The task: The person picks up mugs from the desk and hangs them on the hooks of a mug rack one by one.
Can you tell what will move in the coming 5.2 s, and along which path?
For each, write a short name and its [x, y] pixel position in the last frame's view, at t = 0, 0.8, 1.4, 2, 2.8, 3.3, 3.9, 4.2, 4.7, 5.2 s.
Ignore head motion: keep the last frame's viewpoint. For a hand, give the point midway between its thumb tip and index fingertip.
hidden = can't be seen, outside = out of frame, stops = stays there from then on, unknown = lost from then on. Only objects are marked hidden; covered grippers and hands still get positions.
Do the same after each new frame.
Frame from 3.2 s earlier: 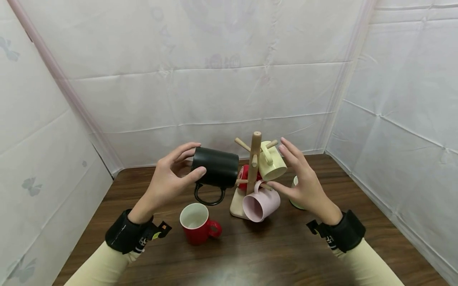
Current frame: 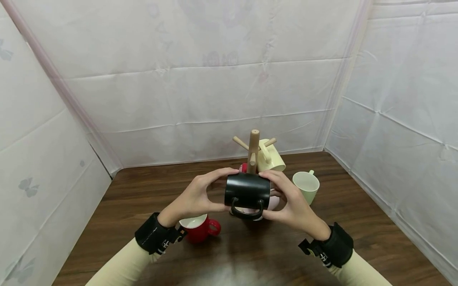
black mug: [248, 191] [249, 186] [250, 183] stops
left hand: [228, 191] [230, 185] [230, 181] [230, 177] [231, 175] [229, 173] [231, 172] stops
right hand: [256, 193] [260, 188] [261, 185] [261, 185] [261, 186] [260, 187] [259, 189] [259, 188] [259, 186] [258, 184]

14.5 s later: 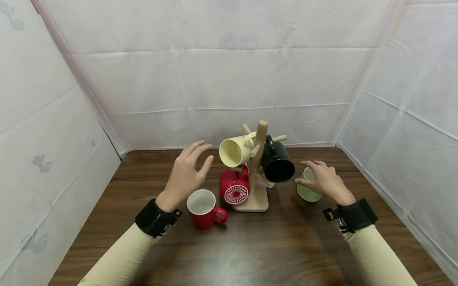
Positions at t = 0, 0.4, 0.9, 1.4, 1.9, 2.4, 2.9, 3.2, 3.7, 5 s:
light green ribbed mug: [308, 187] [308, 187] [309, 187] [309, 187] [309, 188] [309, 188] [312, 187] [316, 182] [320, 172] [317, 163]
left hand: [205, 152] [196, 155] [189, 160] [187, 163] stops
right hand: [294, 172] [298, 174] [297, 175] [297, 176] [298, 177] [299, 177] [303, 177] [306, 173] [314, 167] [318, 174]

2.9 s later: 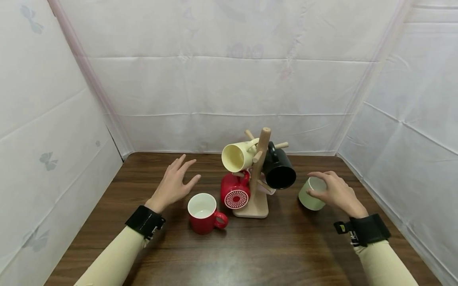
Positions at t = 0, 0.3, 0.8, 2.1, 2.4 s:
light green ribbed mug: [313, 194] [317, 189] [321, 179] [319, 169] [303, 176]
right hand: [303, 183] [307, 180] [315, 174] [320, 180] [306, 191]

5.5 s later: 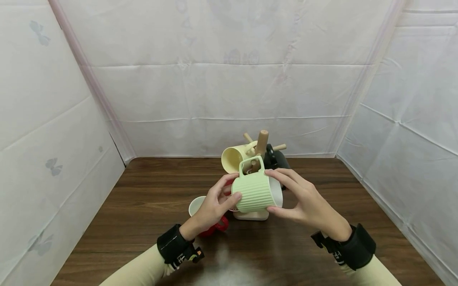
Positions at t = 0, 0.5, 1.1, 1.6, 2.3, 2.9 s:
light green ribbed mug: [256, 192] [255, 190] [256, 188] [255, 186] stops

